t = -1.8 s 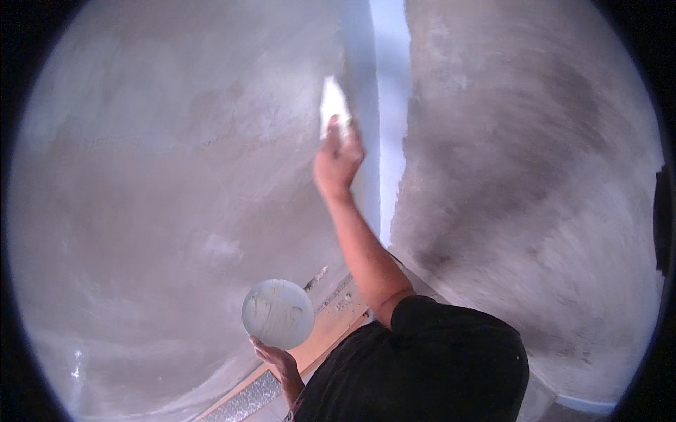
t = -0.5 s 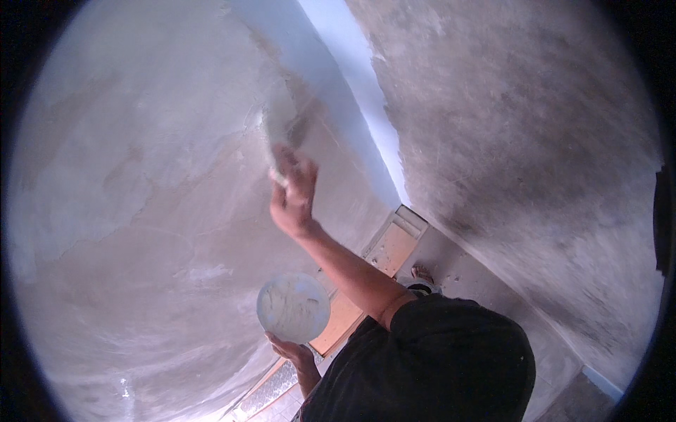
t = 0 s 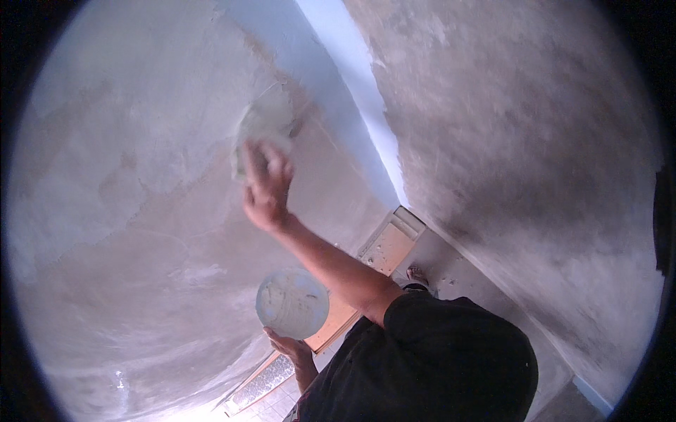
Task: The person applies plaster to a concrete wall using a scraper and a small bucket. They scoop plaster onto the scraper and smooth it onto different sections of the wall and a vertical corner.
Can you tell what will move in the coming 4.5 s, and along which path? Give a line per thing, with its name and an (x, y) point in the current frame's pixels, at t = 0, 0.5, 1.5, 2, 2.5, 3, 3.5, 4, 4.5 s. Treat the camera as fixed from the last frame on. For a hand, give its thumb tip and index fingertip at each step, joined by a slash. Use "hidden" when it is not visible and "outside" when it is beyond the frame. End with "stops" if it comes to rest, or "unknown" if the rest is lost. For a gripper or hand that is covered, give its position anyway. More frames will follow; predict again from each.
flat white plaster scraper: (259, 135) (292, 131) (287, 108) (197, 116) (280, 102) (305, 107) (187, 108) (288, 107) (237, 129)
left hand: (266, 331)/(273, 317) (265, 333)/(274, 320) (266, 333)/(273, 320) (269, 330)/(277, 315) (275, 326)/(281, 312) (278, 326)/(286, 313) (280, 324)/(286, 311) (282, 324)/(287, 311) (277, 326)/(284, 313)
right hand: (253, 185)/(250, 151) (275, 165)/(283, 138) (275, 134)/(283, 107) (200, 161)/(196, 122) (270, 107)/(289, 94) (298, 110)/(320, 98) (196, 152)/(189, 115) (283, 94)/(301, 84) (242, 169)/(229, 140)

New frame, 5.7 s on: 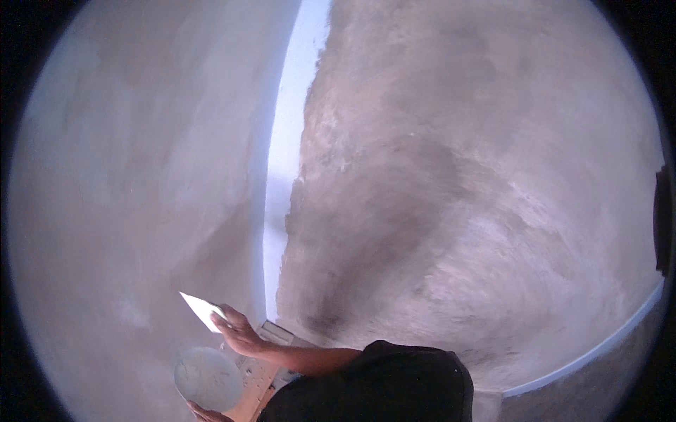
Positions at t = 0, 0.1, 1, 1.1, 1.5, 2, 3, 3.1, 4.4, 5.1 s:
flat white plaster scraper: (206, 312) (218, 316) (230, 330) (229, 330) (259, 329) (327, 325) (319, 354) (319, 352) (342, 336) (332, 336)
round plaster-covered bucket lid: (208, 379) (206, 377) (199, 358) (199, 359) (220, 352) (289, 336) (285, 335) (285, 332) (313, 328) (314, 327)
left hand: (196, 403)/(183, 398) (191, 394)/(181, 388) (170, 361)/(175, 356) (171, 360)/(175, 354) (202, 343)/(204, 338) (253, 330)/(259, 326) (253, 311)/(263, 316) (254, 310)/(264, 315) (276, 309)/(288, 307) (280, 309)/(289, 307)
right hand: (213, 316)/(206, 309) (223, 317)/(218, 313) (239, 329)/(241, 334) (237, 327)/(238, 332) (268, 326)/(268, 323) (335, 326)/(330, 328) (326, 351)/(330, 346) (326, 350)/(331, 345) (352, 332)/(355, 330) (342, 336)/(345, 334)

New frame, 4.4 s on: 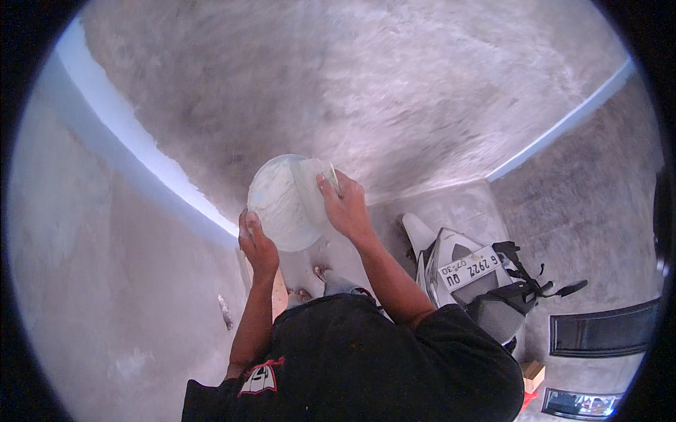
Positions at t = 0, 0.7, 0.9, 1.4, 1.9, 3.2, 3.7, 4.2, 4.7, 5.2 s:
flat white plaster scraper: (317, 188) (309, 194) (305, 193) (375, 0) hidden hidden hidden hidden hidden hidden
round plaster-covered bucket lid: (288, 202) (288, 200) (289, 198) (269, 194) (247, 209) (255, 200) (254, 202) (255, 203) (252, 208) (261, 209)
left hand: (248, 214)/(255, 204) (251, 212)/(256, 204) (251, 208)/(258, 203) (227, 208)/(233, 201) (213, 225)/(219, 216) (221, 217)/(225, 208) (230, 215)/(227, 207) (246, 230)/(236, 219) (224, 224)/(227, 217) (229, 224)/(236, 219)
right hand: (322, 178)/(323, 175) (317, 188)/(317, 185) (319, 186)/(319, 185) (393, 6)/(386, 3) unknown

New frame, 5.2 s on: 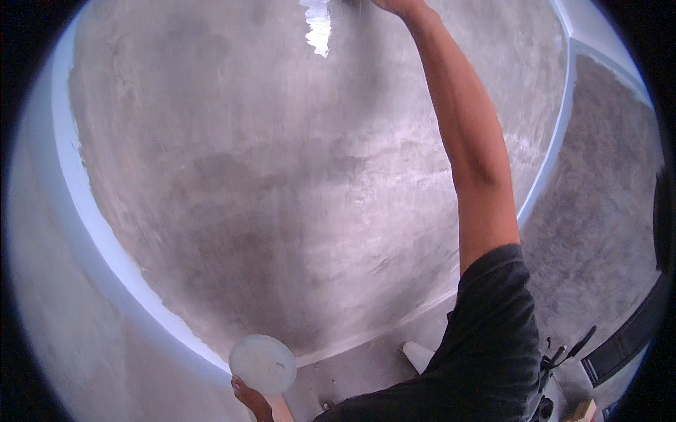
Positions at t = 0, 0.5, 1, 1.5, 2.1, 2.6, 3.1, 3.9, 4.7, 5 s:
flat white plaster scraper: (335, 2) (316, 35) (311, 69) (277, 93) (282, 75) (278, 56) (316, 12) hidden hidden hidden
round plaster-covered bucket lid: (262, 365) (259, 369) (259, 378) (252, 388) (253, 386) (254, 382) (251, 383) (253, 381) (250, 381) (246, 380)
left hand: (234, 378)/(239, 372) (231, 383)/(235, 377) (229, 391)/(234, 386) (223, 402)/(228, 396) (224, 399)/(228, 392) (224, 396)/(230, 389) (227, 396)/(232, 390) (227, 396)/(231, 389) (226, 396)/(228, 389) (233, 394)/(230, 391)
right hand: outside (339, 48)/(329, 32) (307, 102)/(313, 72) (278, 122)/(292, 89) (273, 105)/(286, 74) (282, 85)/(298, 53) (315, 25)/(327, 6) (295, 14)/outside outside outside

